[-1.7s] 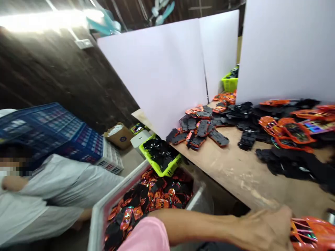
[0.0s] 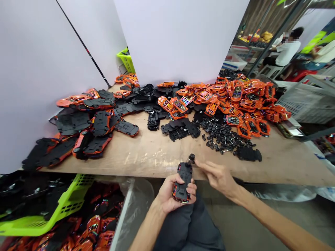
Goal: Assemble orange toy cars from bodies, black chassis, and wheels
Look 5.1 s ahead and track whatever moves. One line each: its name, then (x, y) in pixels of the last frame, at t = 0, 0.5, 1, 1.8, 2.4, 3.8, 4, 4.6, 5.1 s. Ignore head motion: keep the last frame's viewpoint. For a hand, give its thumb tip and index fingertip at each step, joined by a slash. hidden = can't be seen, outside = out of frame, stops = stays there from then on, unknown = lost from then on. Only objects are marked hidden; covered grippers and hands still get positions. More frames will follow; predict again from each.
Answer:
orange toy car with black chassis: (182, 183) (186, 189) (184, 173) (183, 171) (34, 147) (32, 150) stops
small black-handled mallet: (202, 165) (216, 159) (220, 161) stops
orange car body shell: hidden hidden hidden hidden hidden (175, 150) (173, 149) (169, 146) (169, 146)
black car chassis: hidden hidden hidden hidden hidden hidden (193, 129) (178, 150) (189, 165)
left hand: (181, 183)/(190, 179) (192, 188)/(191, 179) (187, 178)/(187, 167) (189, 180)/(186, 167) (50, 132)/(14, 132) (176, 147)/(170, 147) (174, 148)/(169, 147) (180, 141)/(178, 138) (184, 159)/(184, 154)
right hand: (209, 166)/(196, 159) (207, 161)/(202, 152) (192, 177)/(193, 167) (192, 173)/(190, 165) (194, 147)/(192, 141) (190, 145)/(184, 143) (192, 134)/(193, 128) (206, 139)/(204, 139) unknown

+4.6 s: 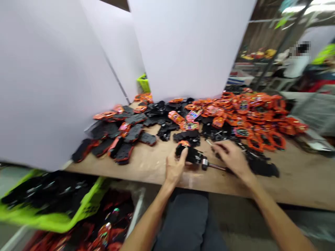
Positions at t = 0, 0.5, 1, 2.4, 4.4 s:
orange car body shell: (184, 146) (184, 146) (184, 146) (189, 157) (188, 164)
black car chassis: (191, 155) (201, 172) (196, 173) (178, 177) (183, 170)
left hand: (192, 147)/(190, 145) (196, 166)/(196, 161) (198, 162)/(196, 157) (174, 170)/(172, 172) (179, 161)/(185, 163)

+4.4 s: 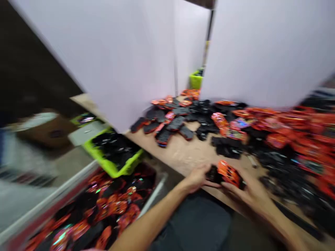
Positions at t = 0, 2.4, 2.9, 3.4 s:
orange car body shell: (229, 174) hidden (224, 179) (230, 174)
left hand: (218, 166)/(223, 171) (219, 162)/(221, 164) (226, 170)/(224, 176) (220, 162)/(226, 170)

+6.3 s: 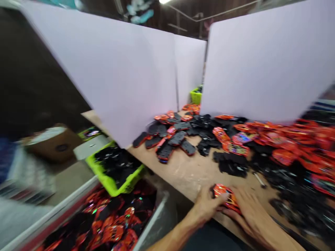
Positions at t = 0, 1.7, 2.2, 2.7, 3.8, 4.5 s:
small black-handled mallet: (291, 234) (291, 234) (291, 234) (291, 234) (291, 234) (302, 235)
orange car body shell: (226, 197) hidden (231, 203) (238, 208) (238, 210) hidden

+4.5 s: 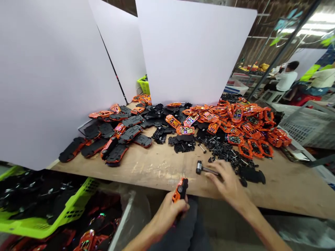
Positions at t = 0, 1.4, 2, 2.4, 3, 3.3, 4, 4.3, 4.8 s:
small black-handled mallet: (219, 174) (200, 181) (216, 171) (216, 171) (216, 171) (216, 171) hidden hidden hidden
orange car body shell: hidden (179, 198) (185, 177) (187, 180) (186, 188) (173, 189) hidden hidden hidden
black car chassis: hidden (179, 196) (181, 178) (186, 184) (185, 193) (172, 189) hidden hidden hidden
handful of orange and black toy cars: hidden hidden hidden hidden hidden hidden (105, 149) (103, 149) (103, 175)
handful of orange and black toy cars: hidden hidden hidden hidden hidden hidden (137, 132) (133, 135) (137, 150)
right hand: (205, 175)/(202, 170) (208, 181)/(195, 174) (192, 185)/(194, 176) (193, 183)/(195, 176) (196, 187)/(196, 169) (186, 178)/(184, 167) (168, 145)/(166, 135) (133, 153)/(129, 130) (128, 162)/(129, 146)

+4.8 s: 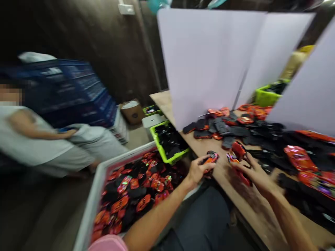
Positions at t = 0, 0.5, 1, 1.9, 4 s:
handful of orange and black toy cars: (209, 160) (127, 176) hidden hidden hidden
handful of orange and black toy cars: hidden (200, 136) (198, 127) (170, 191) hidden
handful of orange and black toy cars: hidden (222, 137) (219, 129) (192, 174) hidden
left hand: (211, 168)/(209, 159) (132, 167)/(133, 166) (207, 142)/(206, 123) (171, 175)/(174, 178) (167, 165)/(161, 161)
right hand: (229, 164)/(231, 151) (166, 172)/(168, 163) (213, 137)/(221, 123) (191, 175)/(190, 162) (190, 159)/(196, 147)

